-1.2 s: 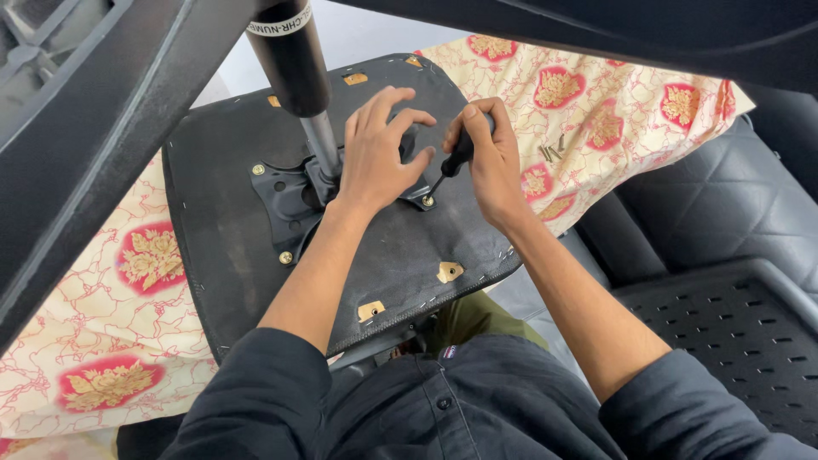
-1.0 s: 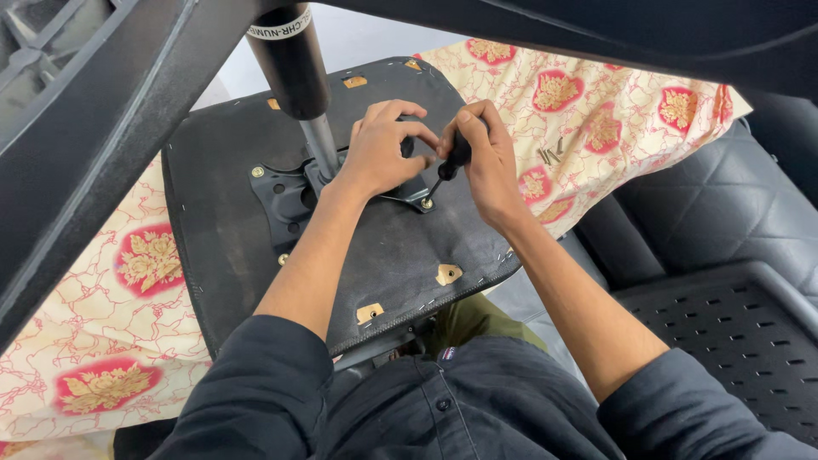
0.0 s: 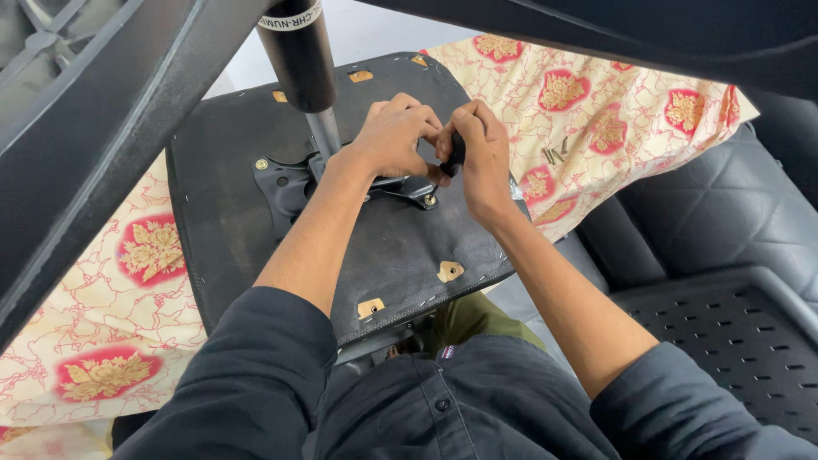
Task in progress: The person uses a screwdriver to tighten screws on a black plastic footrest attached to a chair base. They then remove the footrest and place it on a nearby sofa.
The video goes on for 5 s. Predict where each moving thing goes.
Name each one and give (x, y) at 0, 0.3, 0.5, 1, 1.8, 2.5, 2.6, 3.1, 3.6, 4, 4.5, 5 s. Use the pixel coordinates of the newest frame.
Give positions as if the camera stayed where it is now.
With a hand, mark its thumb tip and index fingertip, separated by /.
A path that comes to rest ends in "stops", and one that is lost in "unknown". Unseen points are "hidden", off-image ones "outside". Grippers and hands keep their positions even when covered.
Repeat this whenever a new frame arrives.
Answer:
right hand: (461, 111)/(456, 132) (466, 107)/(457, 137) (464, 109)/(460, 140) (464, 105)/(456, 137) (464, 117)/(461, 147) (475, 111)/(480, 121) (478, 105)/(481, 118) (455, 103)/(457, 129) (456, 106)/(464, 133) (467, 105)/(460, 132) (455, 104)/(460, 114) (460, 108)/(456, 115)

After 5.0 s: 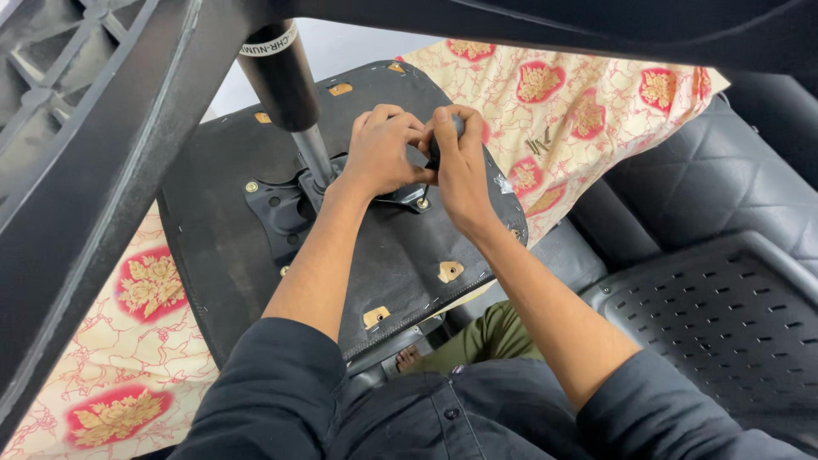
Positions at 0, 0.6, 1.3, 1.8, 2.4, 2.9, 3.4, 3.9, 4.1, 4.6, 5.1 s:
right hand: (443, 112)/(440, 119) (454, 107)/(457, 113) (448, 93)/(443, 104) (449, 107)/(431, 120) (466, 100)/(444, 106) (460, 106)/(443, 112) (457, 105)/(454, 115) (457, 104)/(457, 115) (457, 105)/(449, 115) stops

